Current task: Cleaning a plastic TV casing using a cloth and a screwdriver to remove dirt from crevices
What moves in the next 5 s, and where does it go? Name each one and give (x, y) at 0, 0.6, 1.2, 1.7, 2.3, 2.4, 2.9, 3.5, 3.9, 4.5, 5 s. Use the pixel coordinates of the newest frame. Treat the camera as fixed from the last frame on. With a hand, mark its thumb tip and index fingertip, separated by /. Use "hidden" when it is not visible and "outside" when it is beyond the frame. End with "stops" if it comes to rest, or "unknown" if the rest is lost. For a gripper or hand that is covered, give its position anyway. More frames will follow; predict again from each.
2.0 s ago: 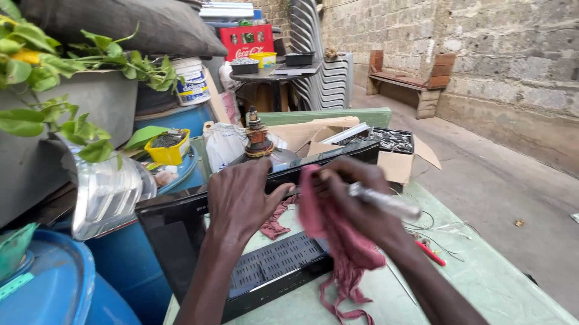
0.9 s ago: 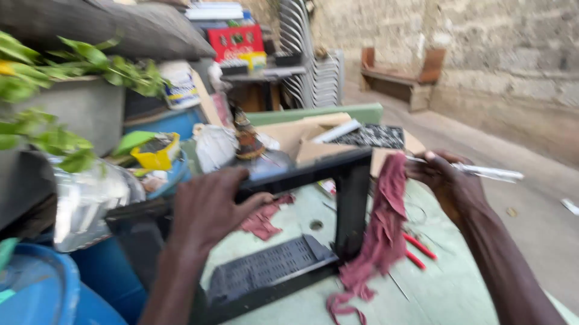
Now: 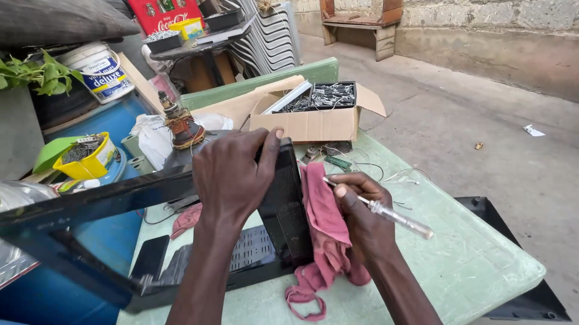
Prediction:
black plastic TV casing: (181, 226) (165, 231) (162, 234) (157, 237) (155, 236) (156, 236) (157, 235) (152, 236) (151, 238) (162, 234) (185, 225)
pink cloth with straps: (324, 235) (275, 246) (278, 245) (273, 255) (252, 257) (247, 247) (255, 246) (242, 253) (271, 252) (291, 287) (241, 288)
clear-handled screwdriver: (378, 208) (335, 210) (338, 163) (337, 209) (320, 203) (325, 187) (330, 187) (316, 152) (331, 176) (335, 258) (284, 285)
left hand: (274, 129)/(262, 167) (267, 131)/(255, 166) (259, 127)/(253, 171) (257, 129)/(253, 172) (259, 130)/(253, 171) (264, 132)/(251, 170) (261, 130)/(250, 169) (255, 127)/(254, 167) (267, 140)/(260, 157) (290, 166)/(264, 150) (278, 263)/(269, 234)
right hand: (337, 189)/(333, 177) (330, 177)/(327, 179) (328, 150)/(321, 155) (330, 178)/(329, 167) (313, 175)/(313, 167) (306, 150)/(306, 142) (314, 155)/(315, 147) (286, 144)/(287, 138) (314, 156)/(315, 149) (328, 242)/(324, 239) (311, 244)/(311, 234)

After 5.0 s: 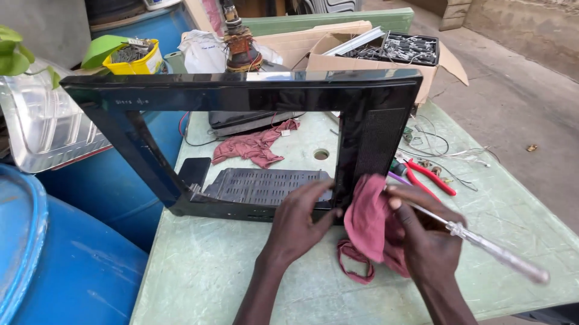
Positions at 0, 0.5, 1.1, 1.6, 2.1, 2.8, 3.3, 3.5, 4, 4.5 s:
black plastic TV casing: (249, 149) (247, 149) (243, 153) (244, 147) (248, 152) (235, 139) (271, 159) (273, 158) (275, 164) (294, 190)
pink cloth with straps: (371, 224) (329, 231) (380, 236) (380, 236) (382, 235) (391, 238) (435, 180) (363, 224) (374, 214) (391, 227)
clear-handled screwdriver: (461, 232) (344, 268) (448, 189) (471, 262) stops
left hand: (343, 211)/(334, 180) (335, 208)/(338, 196) (340, 207)/(333, 187) (342, 202)/(334, 186) (300, 217)/(297, 203) (359, 179)/(347, 179) (360, 162)/(354, 172) (350, 154)/(348, 166) (334, 152)/(336, 162) (294, 182)/(271, 198)
right hand: (391, 200)/(392, 190) (354, 211)/(350, 203) (446, 215)/(473, 233) (365, 265)/(379, 204) (396, 235)/(394, 204) (388, 225)/(389, 197) (415, 165)/(413, 155) (333, 219)/(326, 203) (376, 193)/(369, 182) (393, 205)/(389, 196)

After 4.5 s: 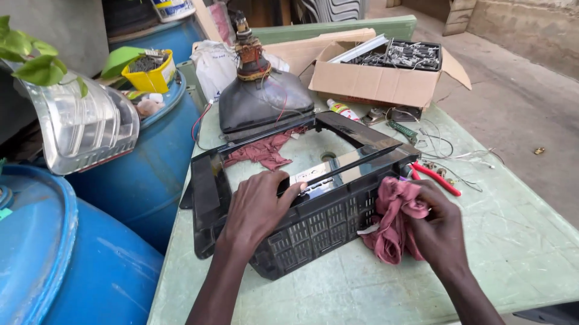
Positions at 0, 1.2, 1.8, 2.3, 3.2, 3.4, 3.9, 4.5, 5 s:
black plastic TV casing: (303, 190) (302, 197) (300, 197) (295, 198) (300, 195) stops
pink cloth with straps: (395, 219) (336, 254) (349, 250) (350, 248) (366, 264) (391, 270) (388, 255) (374, 255) (362, 252)
clear-handled screwdriver: (463, 241) (463, 241) (463, 241) (463, 241) (423, 210) (440, 206) (501, 258) (436, 245) (401, 228)
left hand: (303, 182)/(282, 196) (294, 178)/(273, 198) (295, 177)/(276, 200) (297, 178)/(272, 200) (323, 194)/(321, 171) (389, 256)/(396, 225) (375, 205)/(378, 199) (359, 214)/(370, 203) (339, 212)/(338, 195)
right hand: (398, 203)/(394, 194) (335, 256)/(325, 245) (363, 230)/(366, 216) (368, 223)/(354, 198) (428, 218)/(433, 219) (444, 220)/(447, 226) (442, 259)/(430, 246) (394, 255)/(382, 229) (379, 232)/(366, 216)

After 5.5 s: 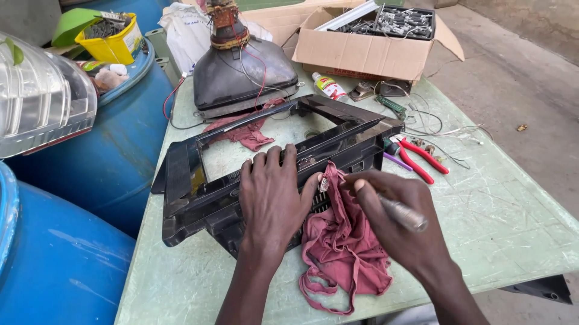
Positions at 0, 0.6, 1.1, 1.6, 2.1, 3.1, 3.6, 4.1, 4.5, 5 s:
pink cloth with straps: (342, 244) (348, 243) (342, 240) (345, 243) (349, 233) (360, 233) (359, 236) (359, 232) (361, 230) (356, 237)
clear-handled screwdriver: (385, 202) (398, 201) (387, 207) (389, 225) (408, 189) (444, 182) (416, 199) (430, 183) (430, 180) (421, 198)
left hand: (320, 173)/(289, 145) (321, 190)/(288, 141) (323, 191)/(290, 141) (321, 191)/(291, 140) (326, 189)/(292, 142) (323, 191)/(294, 149) (326, 191)/(291, 146) (322, 192)/(294, 148) (320, 192)/(293, 147) (327, 189)/(291, 139)
right hand: (357, 183)/(342, 181) (373, 183)/(352, 190) (386, 199)/(362, 185) (368, 205)/(349, 193) (426, 199)/(406, 182) (418, 170)/(396, 166) (398, 193)/(384, 183) (420, 167)/(401, 154) (415, 165)/(399, 159) (422, 192)/(396, 187)

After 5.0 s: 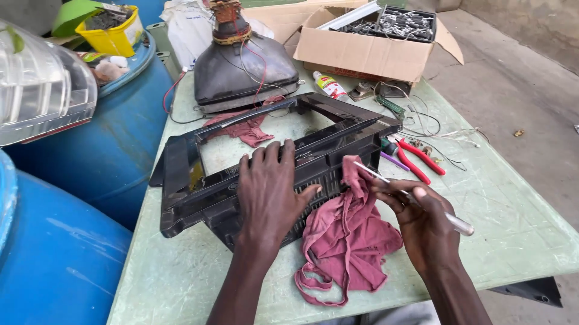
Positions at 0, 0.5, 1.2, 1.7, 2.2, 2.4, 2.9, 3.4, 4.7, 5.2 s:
black plastic TV casing: (279, 169) (275, 178) (257, 180) (267, 177) (270, 178) (268, 179) (266, 179) (258, 184) (272, 179) (279, 174)
pink cloth with straps: (348, 235) (329, 246) (288, 252) (301, 250) (321, 232) (321, 233) (286, 257) (310, 253) (311, 257) (323, 245)
clear-handled screwdriver: (412, 198) (373, 225) (317, 246) (333, 231) (297, 250) (291, 262) (307, 232) (342, 220) (345, 257) (337, 262)
left hand: (321, 188)/(287, 137) (217, 216)/(179, 175) (214, 223)/(183, 200) (214, 222)/(185, 198) (214, 221)/(187, 199) (213, 221)/(187, 200) (212, 223)/(185, 202) (211, 227)/(180, 205) (250, 228)/(208, 203) (251, 227)/(210, 201)
right hand: (413, 192)/(388, 187) (350, 213)/(331, 201) (288, 230)/(278, 232) (305, 215)/(292, 214) (287, 246)/(277, 224) (278, 246)/(268, 237) (280, 212)/(280, 230) (322, 209)/(307, 218) (321, 239)/(307, 241) (326, 253)/(315, 239)

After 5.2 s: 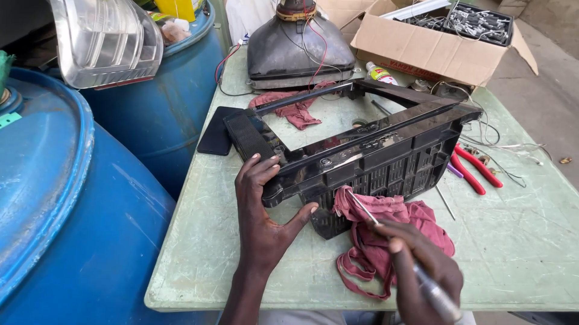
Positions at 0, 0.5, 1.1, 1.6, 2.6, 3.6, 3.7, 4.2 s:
clear-handled screwdriver: (403, 253) (363, 263) (351, 264) (365, 266) (376, 260) (354, 272) (360, 277) (379, 273)
right hand: (391, 241)/(380, 226) (354, 276)/(352, 254) (339, 265)/(335, 260) (359, 276)/(346, 271) (361, 258)/(351, 258) (344, 274)/(334, 272) (349, 278)/(338, 280) (357, 258)/(349, 274)

